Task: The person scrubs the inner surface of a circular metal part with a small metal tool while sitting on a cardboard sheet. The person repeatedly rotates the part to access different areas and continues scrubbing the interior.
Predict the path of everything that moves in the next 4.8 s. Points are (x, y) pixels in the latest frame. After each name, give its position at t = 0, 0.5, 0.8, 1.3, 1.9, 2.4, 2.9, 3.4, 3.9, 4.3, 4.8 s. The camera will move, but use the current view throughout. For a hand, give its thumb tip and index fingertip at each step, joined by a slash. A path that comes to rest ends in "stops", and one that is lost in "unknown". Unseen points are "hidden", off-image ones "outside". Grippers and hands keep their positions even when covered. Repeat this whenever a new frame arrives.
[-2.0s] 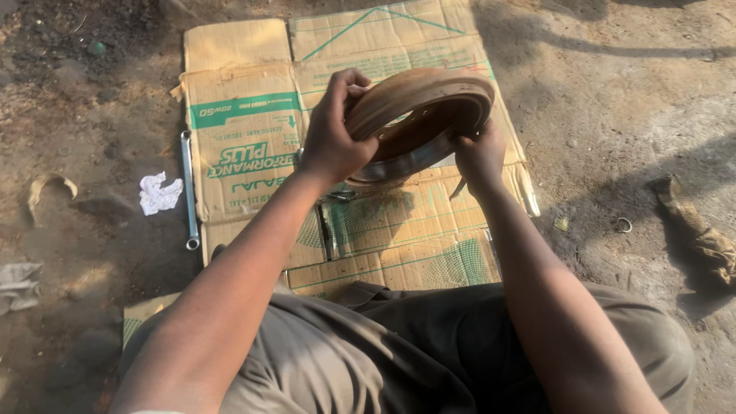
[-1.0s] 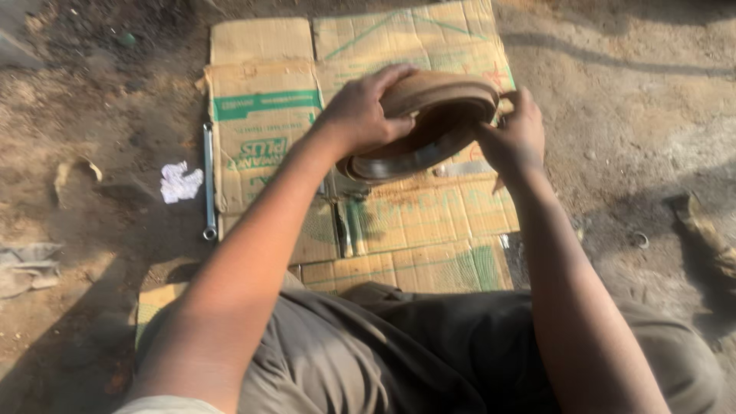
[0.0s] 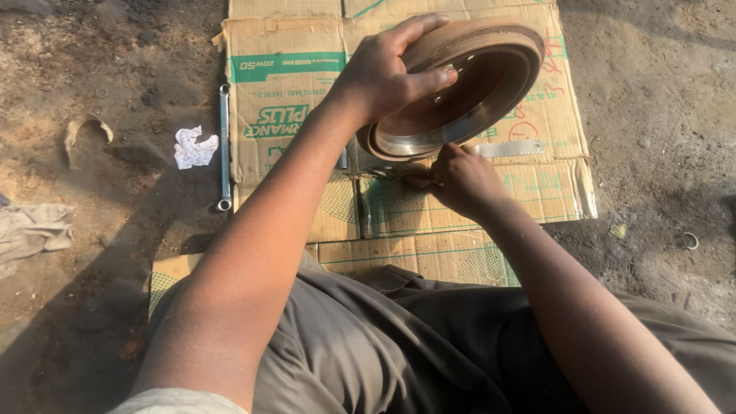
small brown abrasive piece: (416, 176) (417, 169) (437, 150) (422, 135) (411, 131) (409, 145) (410, 138) (397, 117) (382, 135) (385, 136) (380, 150)
left hand: (451, 84)/(442, 18) (407, 97)/(417, 42) (400, 69)/(398, 33) (429, 61)/(408, 28) (437, 61)/(406, 26) (450, 54)/(411, 30) (454, 53)/(416, 32) (447, 42)/(413, 28) (444, 32)/(410, 26) (450, 50)/(417, 33) (443, 41)/(412, 31)
right hand: (418, 188)/(429, 174) (424, 179)/(416, 165) (432, 158)/(430, 154) (416, 135)/(424, 131) (403, 117)/(390, 115) (406, 152)/(395, 145) (403, 147)/(395, 143) (387, 132)/(376, 126) (388, 162)/(379, 144) stops

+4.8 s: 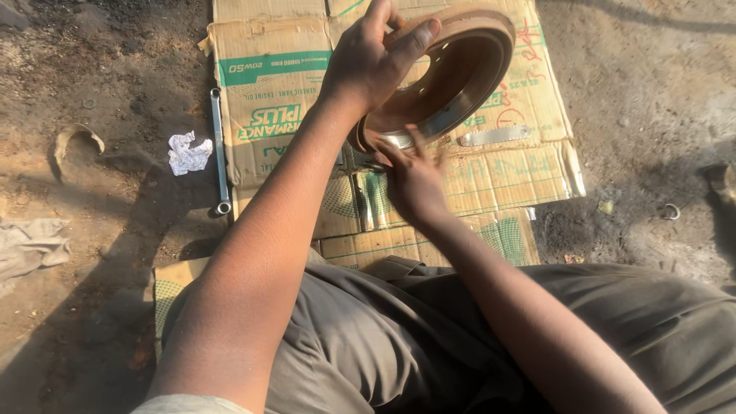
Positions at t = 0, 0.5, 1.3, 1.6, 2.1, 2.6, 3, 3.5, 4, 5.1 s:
rusty metal brake drum: (439, 80) (440, 69) (426, 73) (470, 76) (473, 73) (470, 84) (464, 86) (466, 88) (466, 82) (468, 82)
small brown abrasive piece: (377, 145) (385, 130) (379, 137) (386, 139) (397, 144) (408, 149) (406, 150) (405, 151) (428, 145) (405, 135)
left hand: (434, 35)/(401, 27) (437, 1)/outside (406, 45)/(405, 4) (446, 63)/(452, 5) (435, 76)/(437, 24) (440, 85)/(438, 48) (480, 62)/(454, 20) (471, 59)/(458, 34) (474, 54)/(454, 19) (479, 48)/(461, 16)
right hand: (389, 159)/(376, 144) (386, 153)/(379, 130) (381, 151)/(374, 144) (420, 110)/(417, 116) (456, 103)/(452, 104) (400, 147)/(401, 155) (409, 151)/(394, 149) (410, 148)/(404, 137) (449, 148)/(426, 140) (417, 140)/(411, 137)

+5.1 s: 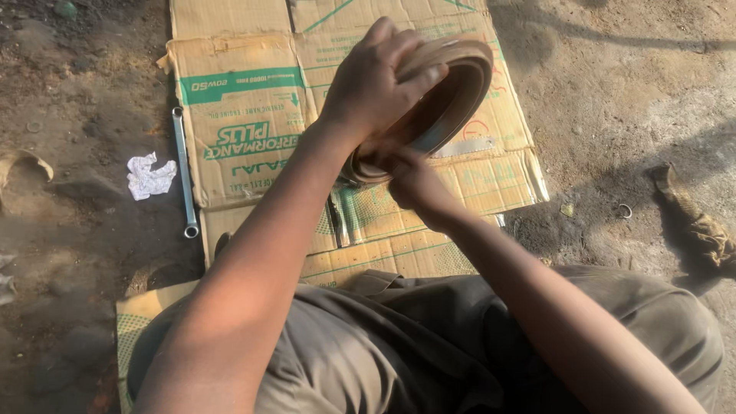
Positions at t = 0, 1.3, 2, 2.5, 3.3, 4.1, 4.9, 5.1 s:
small brown abrasive piece: (374, 159) (391, 151) (401, 158) (404, 154) (393, 146) (376, 164) (375, 160) hidden
left hand: (440, 74)/(420, 44) (448, 81)/(431, 50) (440, 76)/(426, 46) (436, 78)/(421, 47) (439, 74)/(420, 48) (441, 73)/(425, 42) (443, 75)/(432, 46) (451, 94)/(436, 64)
right hand: (386, 163)/(379, 160) (388, 141)/(385, 142) (396, 152)/(390, 127) (401, 150)/(402, 146) (390, 153)/(385, 134) (386, 164)/(376, 148) (387, 161)/(379, 154) (374, 161)/(366, 145)

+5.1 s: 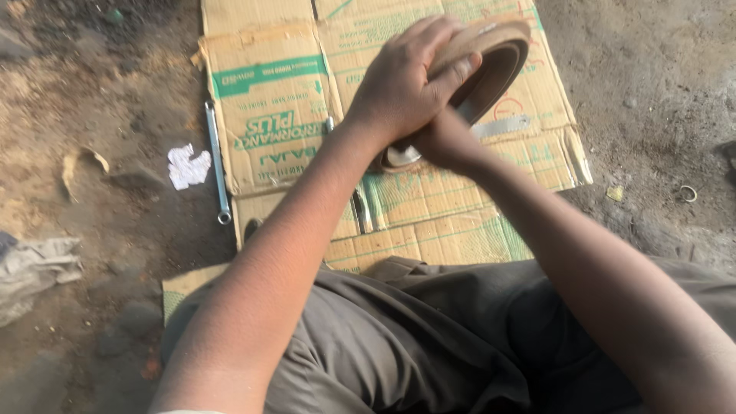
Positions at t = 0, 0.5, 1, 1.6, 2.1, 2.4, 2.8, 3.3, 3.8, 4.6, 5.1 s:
small brown abrasive piece: hidden hidden hidden hidden hidden (419, 115) hidden hidden hidden (400, 146) (401, 135)
left hand: (481, 62)/(465, 27) (483, 68)/(472, 38) (455, 63)/(475, 0) (431, 75)/(460, 34) (464, 81)/(455, 35) (441, 49)/(453, 31) (438, 51)/(449, 30) (437, 46)/(448, 21) (423, 48)/(428, 26) (439, 61)/(442, 30) (446, 64)/(452, 33)
right hand: (396, 141)/(387, 123) (396, 133)/(399, 137) (405, 118)/(409, 113) (404, 128)/(409, 130) (416, 131)/(426, 128) (405, 103)/(398, 119) (397, 112)/(390, 118) (397, 112)/(388, 117) (395, 126)/(403, 131) (399, 139)/(391, 132) (396, 131)/(394, 130)

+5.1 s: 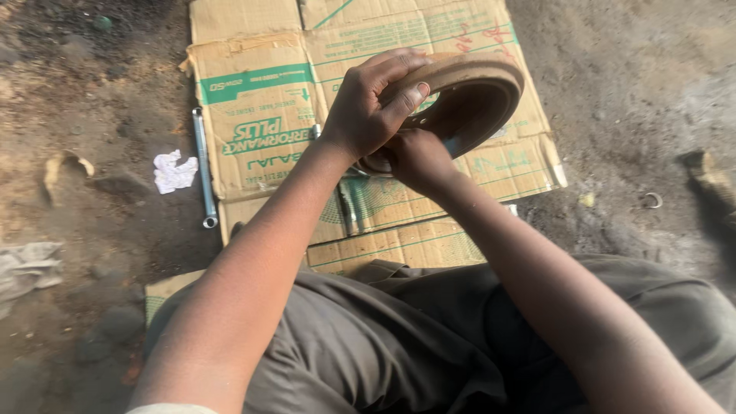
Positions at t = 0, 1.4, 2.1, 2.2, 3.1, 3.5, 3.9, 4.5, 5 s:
rusty metal brake drum: (446, 110) (453, 113) (451, 109) (451, 106) (448, 103) (454, 106) (461, 103) (454, 108) (453, 111)
left hand: (421, 89)/(426, 62) (424, 94)/(431, 68) (419, 87)/(426, 63) (417, 86)/(426, 61) (412, 76)/(424, 55) (416, 90)/(430, 67) (412, 81)/(427, 55) (413, 89)/(429, 67) (408, 87)/(425, 61)
right hand: (380, 150)/(378, 148) (382, 143)/(378, 140) (379, 152)/(374, 146) (379, 142)/(375, 138) (377, 141)/(371, 143) (377, 127)/(372, 135) (380, 146)/(377, 151) (377, 137)/(372, 140) (387, 158)/(383, 162)

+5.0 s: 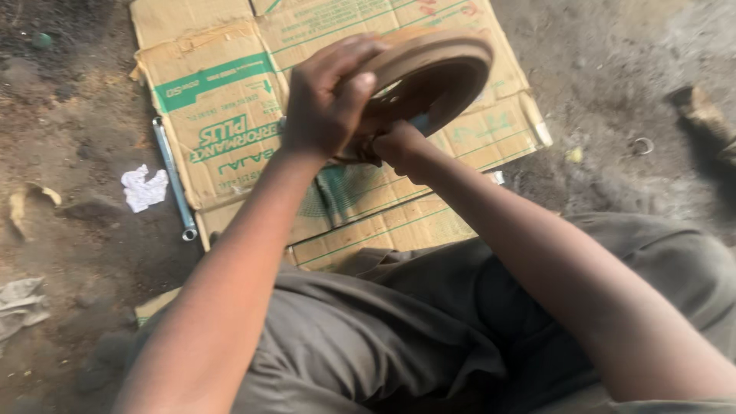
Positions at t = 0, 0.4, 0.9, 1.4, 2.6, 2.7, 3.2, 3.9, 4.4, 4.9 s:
rusty metal brake drum: (414, 94) (415, 88) (403, 97) (404, 93) (412, 40) (407, 38) (397, 48) (398, 87) stops
small brown abrasive piece: (370, 152) (364, 157) (356, 163) (510, 32) outside outside outside (497, 39) (501, 26) (409, 127)
left hand: (363, 75)/(379, 45) (362, 71)/(376, 42) (372, 69)/(377, 43) (376, 108)/(356, 46) (340, 68)/(338, 33) (337, 67)/(338, 34) (333, 75)/(328, 34) (346, 94)/(340, 46) (363, 112)/(360, 47) (366, 109)/(363, 48)
right hand: (362, 148)/(360, 152) (353, 121)/(346, 130) (349, 158)/(355, 149) outside/(510, 7) outside outside outside (498, 43)/(489, 40) (496, 37)/(494, 48) (399, 115)/(409, 123)

